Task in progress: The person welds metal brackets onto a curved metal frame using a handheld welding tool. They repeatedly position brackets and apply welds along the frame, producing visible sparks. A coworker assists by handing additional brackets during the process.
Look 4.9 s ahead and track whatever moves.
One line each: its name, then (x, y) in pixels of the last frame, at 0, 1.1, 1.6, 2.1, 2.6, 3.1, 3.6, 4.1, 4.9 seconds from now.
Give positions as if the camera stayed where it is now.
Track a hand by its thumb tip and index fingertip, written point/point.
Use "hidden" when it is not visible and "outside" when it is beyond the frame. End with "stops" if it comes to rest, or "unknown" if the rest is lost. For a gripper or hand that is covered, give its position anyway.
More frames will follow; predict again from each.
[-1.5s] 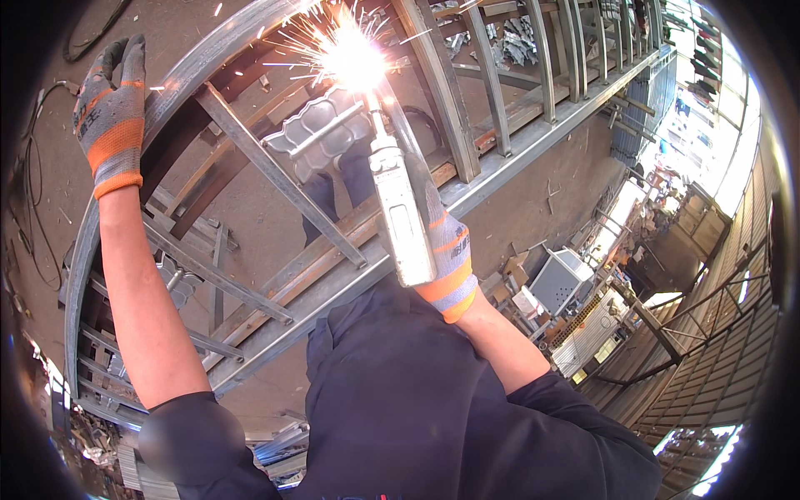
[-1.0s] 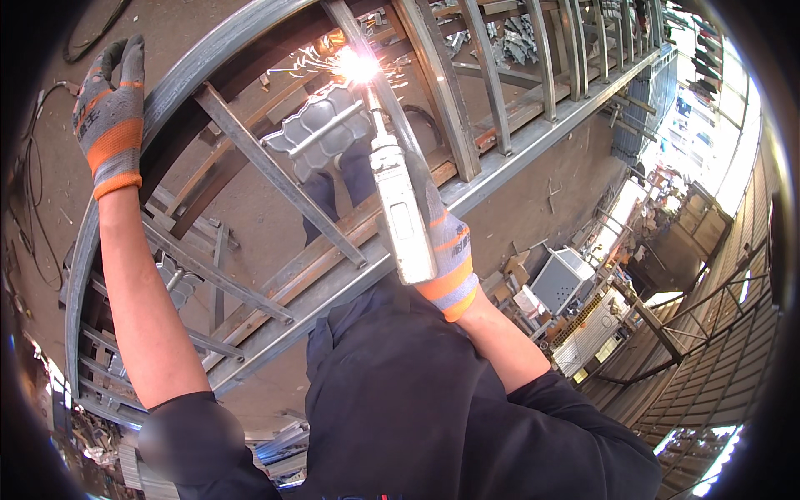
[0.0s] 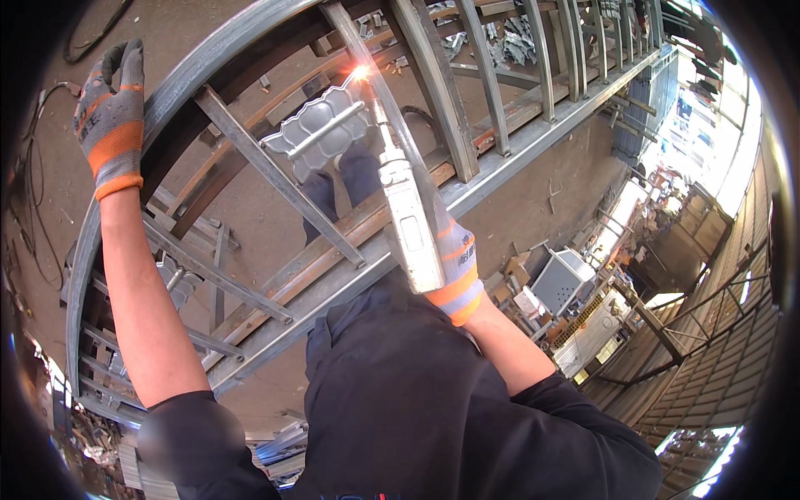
silver handheld welding gun: (406, 210) (613, 161) (638, 168) (648, 146) (639, 118) (640, 83) (629, 130) (601, 122) (568, 119)
scalloped silver metal bracket: hidden hidden hidden hidden hidden outside (510, 49) (479, 42) (470, 40)
left hand: (137, 49)/(125, 48) outside (603, 25)/(595, 3) outside outside outside (515, 56)/(509, 53) (486, 50)/(491, 47) (483, 49)/(484, 46)
right hand: (402, 239)/(402, 210) (599, 178)/(621, 156) (626, 176)/(643, 160) (646, 159)/(648, 139) (638, 134)/(637, 123) (632, 113)/(640, 96) (621, 156)/(627, 135) (591, 155)/(605, 123) (566, 147)/(573, 114)

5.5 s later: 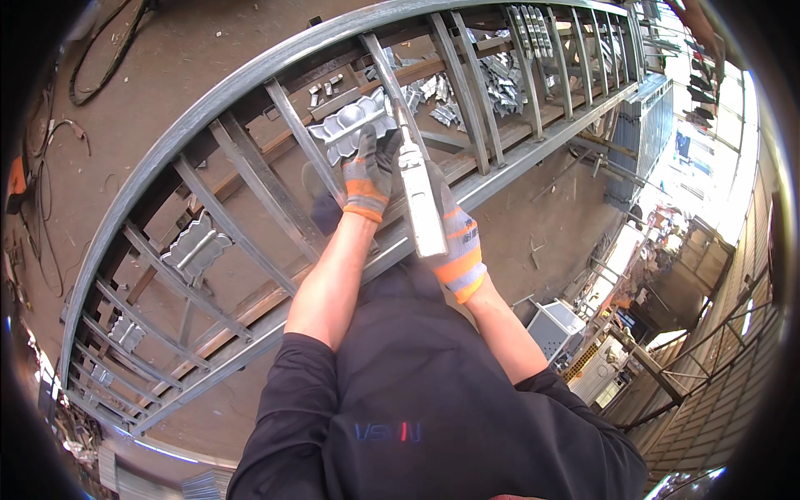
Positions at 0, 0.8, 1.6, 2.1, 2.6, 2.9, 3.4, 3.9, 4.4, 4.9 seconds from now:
silver handheld welding gun: (419, 194) (416, 185) (410, 182) (391, 185) (391, 186) (408, 188) (521, 223) (608, 223) (635, 212) (623, 184)
scalloped silver metal bracket: (354, 125) (355, 128) (353, 129) (345, 128) (341, 127) (341, 127) (335, 126) (492, 143) (569, 117) hidden
left hand: (369, 133)/(368, 126) (371, 136)/(370, 130) (374, 135)/(373, 132) (358, 135)/(382, 140) (353, 134)/(380, 144) (353, 135)/(370, 135) (339, 127)/(348, 115) (501, 143)/(486, 134) (558, 129)/(570, 122) (586, 106)/(582, 94)
right hand: (414, 227)/(417, 202) (413, 220)/(414, 196) (406, 214)/(407, 195) (394, 223)/(401, 194) (397, 224)/(403, 198) (415, 232)/(424, 203) (511, 251)/(523, 220) (599, 230)/(607, 225) (626, 208)/(634, 206) (618, 185)/(619, 181)

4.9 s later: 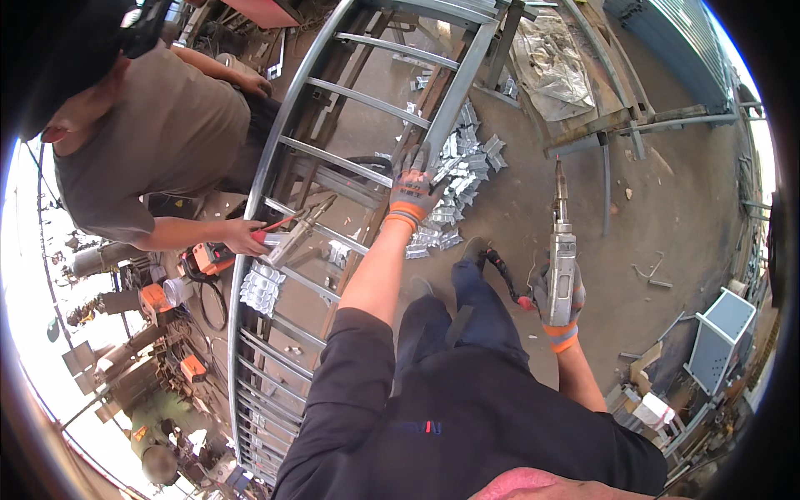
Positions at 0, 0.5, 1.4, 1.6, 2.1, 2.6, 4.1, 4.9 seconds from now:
silver handheld welding gun: (561, 262) (536, 210) (545, 253) (510, 277) (502, 232) (610, 107) (403, 144) (361, 117)
scalloped silver metal bracket: hidden hidden (456, 167) (470, 213) hidden hidden (470, 136) hidden
left hand: (442, 187)/(430, 173) (443, 200)/(437, 187) (457, 194)/(448, 174) (472, 243)/(471, 231) (503, 271)/(511, 262) (598, 196)/(580, 167) (488, 153)/(470, 162) (449, 132)/(427, 136)
right hand: (533, 288)/(552, 263) (512, 240)/(526, 214) (526, 275)/(528, 245) (481, 297)/(498, 265) (481, 270)/(496, 227) (599, 125)/(596, 113) (493, 60)/(475, 48) outside

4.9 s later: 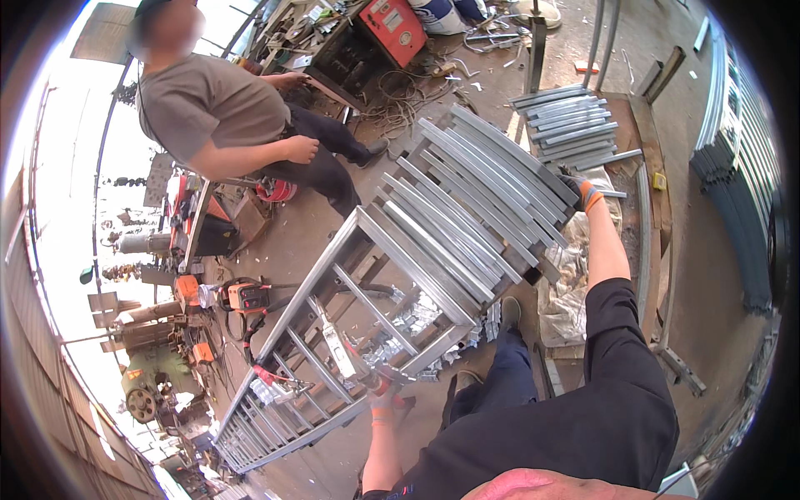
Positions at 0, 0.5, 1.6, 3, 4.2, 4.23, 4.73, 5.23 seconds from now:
silver handheld welding gun: (339, 347) (345, 339) (297, 381) (297, 377) (365, 417) (365, 415) (370, 389) (392, 388)
scalloped silver metal bracket: hidden hidden (348, 388) (345, 388) (416, 420) (416, 420) hidden hidden
dark-handled hammer: hidden (656, 110) (347, 286) (348, 293) hidden hidden (586, 177) hidden
left hand: (395, 384)/(384, 375) (395, 381)/(386, 374) (356, 400)/(348, 398) (351, 399)/(346, 397) (430, 426)/(421, 419) (434, 424)/(424, 417) (431, 415)/(417, 409) (438, 426)/(421, 421)
right hand: (557, 174)/(549, 174) (665, 77)/(662, 80) (358, 309)/(361, 306) (355, 308)/(355, 299) (622, 130)/(620, 126) (622, 128)/(620, 124) (599, 133)/(600, 131) (585, 151)/(579, 151)

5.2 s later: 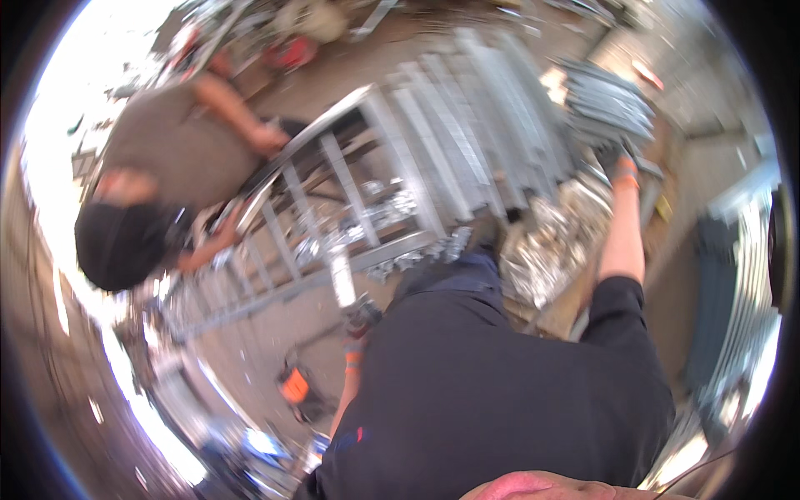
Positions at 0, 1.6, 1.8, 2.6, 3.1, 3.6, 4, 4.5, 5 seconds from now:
silver handheld welding gun: (341, 275) (220, 391) (202, 365) (204, 318) (181, 341) (181, 332) (189, 326) stops
scalloped silver metal bracket: hidden hidden hidden (211, 297) (211, 284) (215, 279) (215, 284) (212, 276) (212, 278)
left hand: (373, 327)/(359, 317) (261, 390)/(252, 374) (229, 365)/(229, 351) (210, 301)/(212, 295) (211, 285)/(213, 282) (217, 282)/(221, 280) (214, 287)/(218, 284) stops
right hand: (611, 138)/(605, 134) (239, 402)/(223, 389) (218, 380)/(206, 366) (212, 329)/(200, 318) (185, 346)/(179, 339) (184, 341)/(181, 331) (191, 336)/(189, 328) (194, 332)/(189, 321) (196, 338)/(195, 330)

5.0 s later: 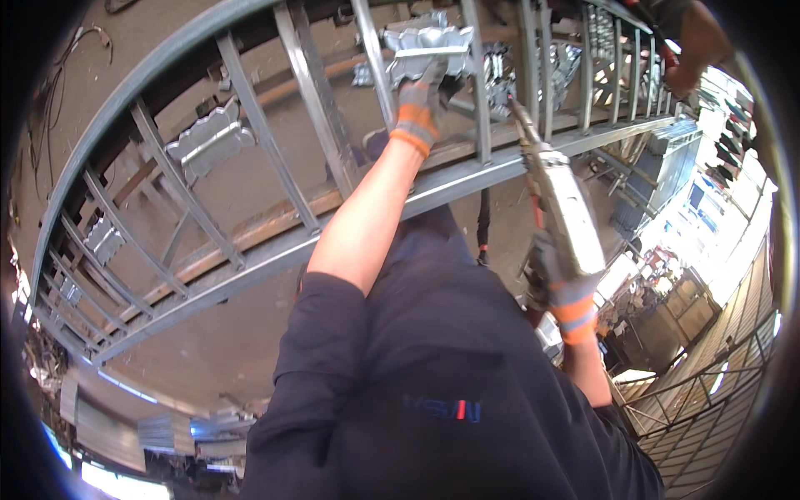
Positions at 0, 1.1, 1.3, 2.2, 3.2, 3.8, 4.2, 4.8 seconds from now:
silver handheld welding gun: (560, 203) (489, 138) (486, 139) (481, 131) (474, 131) (469, 126) stops
scalloped silver metal bracket: (429, 52) (410, 64) stops
left hand: (439, 63)/(443, 60) (422, 69)/(427, 66) (424, 74)/(429, 71) (426, 79)/(425, 74) (425, 80)/(429, 78) stops
right hand: (542, 254)/(551, 223) (475, 177)/(485, 150) (473, 178)/(482, 149) (478, 169)/(486, 126) (471, 165)/(475, 136) (465, 157)/(469, 137) (462, 162)/(463, 140) (463, 164)/(464, 143)

